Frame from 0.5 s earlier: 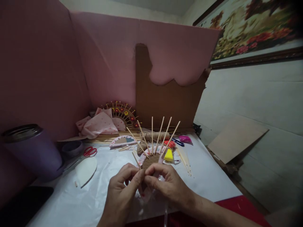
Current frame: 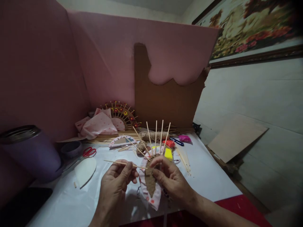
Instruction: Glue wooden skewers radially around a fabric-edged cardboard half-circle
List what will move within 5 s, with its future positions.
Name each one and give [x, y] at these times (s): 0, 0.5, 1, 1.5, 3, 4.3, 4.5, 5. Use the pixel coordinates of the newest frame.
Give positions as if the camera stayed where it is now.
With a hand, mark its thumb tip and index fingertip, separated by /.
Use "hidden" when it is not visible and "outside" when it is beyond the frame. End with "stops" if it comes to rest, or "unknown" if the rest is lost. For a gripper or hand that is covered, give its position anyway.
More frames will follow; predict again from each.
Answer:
fabric-edged cardboard half-circle with skewers: [151, 178] [150, 183] [150, 183] [150, 185] [149, 187] [147, 181] [150, 184] [149, 185]
right hand: [153, 170]/[152, 170] [151, 179]/[155, 175] [152, 181]/[155, 176] [151, 182]/[155, 180] [150, 185]/[153, 181] [155, 171]/[154, 158] [155, 172]/[151, 161] [154, 172]/[151, 161]

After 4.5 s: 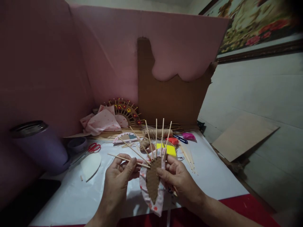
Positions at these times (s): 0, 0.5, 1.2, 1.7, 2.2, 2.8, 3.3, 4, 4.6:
fabric-edged cardboard half-circle with skewers: [153, 180] [153, 180] [151, 182] [150, 185] [149, 185] [149, 184] [149, 185] [153, 179] [155, 177]
wooden skewer: [129, 161] [129, 161] [127, 162] [126, 162] [127, 161] [127, 161] [126, 162] [133, 153] [136, 150]
left hand: [138, 159]/[131, 161] [137, 159]/[132, 161] [148, 167]/[143, 168] [147, 167]/[143, 168] [146, 168]/[144, 168] [147, 167]/[144, 168] [146, 168]/[143, 169] [134, 157]/[144, 155] [138, 161]/[146, 158]
right hand: [159, 169]/[154, 157] [157, 168]/[154, 157] [154, 171]/[153, 164] [152, 173]/[151, 164] [151, 173]/[150, 164] [151, 173]/[151, 165] [152, 174]/[150, 164] [157, 166]/[155, 159] [159, 163]/[155, 157]

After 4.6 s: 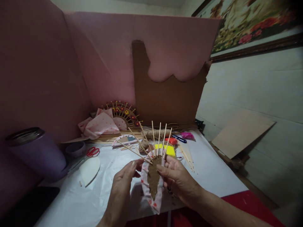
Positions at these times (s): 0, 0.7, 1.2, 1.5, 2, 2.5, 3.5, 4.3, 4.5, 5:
fabric-edged cardboard half-circle with skewers: [153, 179] [154, 177] [162, 170] [164, 167] [167, 168] [163, 169] [141, 162] [152, 176] stops
wooden skewer: [134, 152] [136, 151] [139, 147] [145, 145] [148, 146] [145, 147] [119, 144] [139, 146] stops
floral hot glue gun: hidden hidden [179, 188] [179, 188] [179, 188] [179, 188] [179, 183] [177, 178] [176, 176] [176, 174]
left hand: [137, 163]/[144, 160] [139, 162]/[146, 159] [144, 164]/[142, 172] [146, 165]/[143, 172] [151, 167]/[147, 177] [155, 169]/[158, 174] [143, 167]/[141, 162] [157, 179]/[156, 176] [157, 179]/[156, 177] [158, 180]/[157, 178]
right hand: [157, 164]/[153, 158] [160, 164]/[156, 158] [165, 161]/[164, 155] [166, 157]/[168, 154] [171, 157]/[170, 155] [167, 159]/[167, 156] [186, 188]/[182, 184] [177, 194]/[165, 192] [174, 190]/[162, 176] [173, 191]/[161, 179]

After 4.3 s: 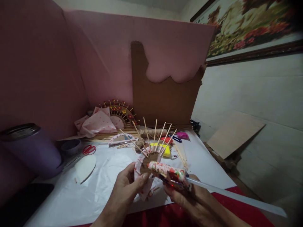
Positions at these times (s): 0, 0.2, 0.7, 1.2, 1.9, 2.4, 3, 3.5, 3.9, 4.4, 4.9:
fabric-edged cardboard half-circle with skewers: [146, 172] [147, 173] [147, 173] [147, 173] [148, 173] [150, 174] [137, 161] [150, 166] [192, 146] [228, 154] [232, 154]
wooden skewer: [135, 143] [136, 143] [136, 143] [137, 143] [137, 143] [138, 147] [122, 144] [135, 143] [174, 117] [212, 125] [217, 122]
floral hot glue gun: [170, 173] [169, 172] [169, 171] [169, 171] [172, 167] [180, 158] [173, 181] [173, 192] stops
left hand: [151, 174]/[150, 172] [151, 175]/[150, 173] [152, 175]/[151, 174] [152, 176]/[151, 173] [152, 177]/[152, 173] [153, 176]/[154, 174] [140, 164]/[140, 163] [151, 172]/[151, 165] [167, 153]/[165, 152] [193, 147]/[190, 142] [187, 146]/[183, 142]
right hand: [169, 187]/[158, 186] [166, 184]/[155, 172] [166, 184]/[155, 174] [166, 184]/[154, 179] [167, 177]/[156, 175] [172, 170]/[182, 189] [183, 186]/[174, 178] [166, 175]/[160, 172] [197, 146]/[196, 148] [233, 154]/[236, 158] [238, 152]/[239, 157]

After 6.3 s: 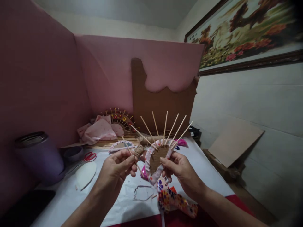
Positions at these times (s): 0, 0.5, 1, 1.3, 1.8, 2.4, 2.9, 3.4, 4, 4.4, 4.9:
fabric-edged cardboard half-circle with skewers: [158, 160] [146, 173] [148, 180] [148, 181] [148, 181] [148, 183] stops
wooden skewer: [144, 137] [131, 151] [130, 157] [131, 158] [131, 158] [132, 159] stops
wooden skewer: [132, 156] [120, 163] [125, 165] [126, 165] stops
left hand: [138, 156]/[135, 156] [129, 161]/[127, 164] [134, 163]/[132, 167] [135, 163]/[133, 167] [134, 164]/[131, 168] [134, 164]/[132, 170] stops
right hand: [161, 157]/[164, 163] [149, 167]/[153, 171] [150, 173]/[154, 177] [150, 175]/[153, 178] [150, 175]/[152, 178] [151, 176]/[151, 179] [150, 178]/[151, 180] stops

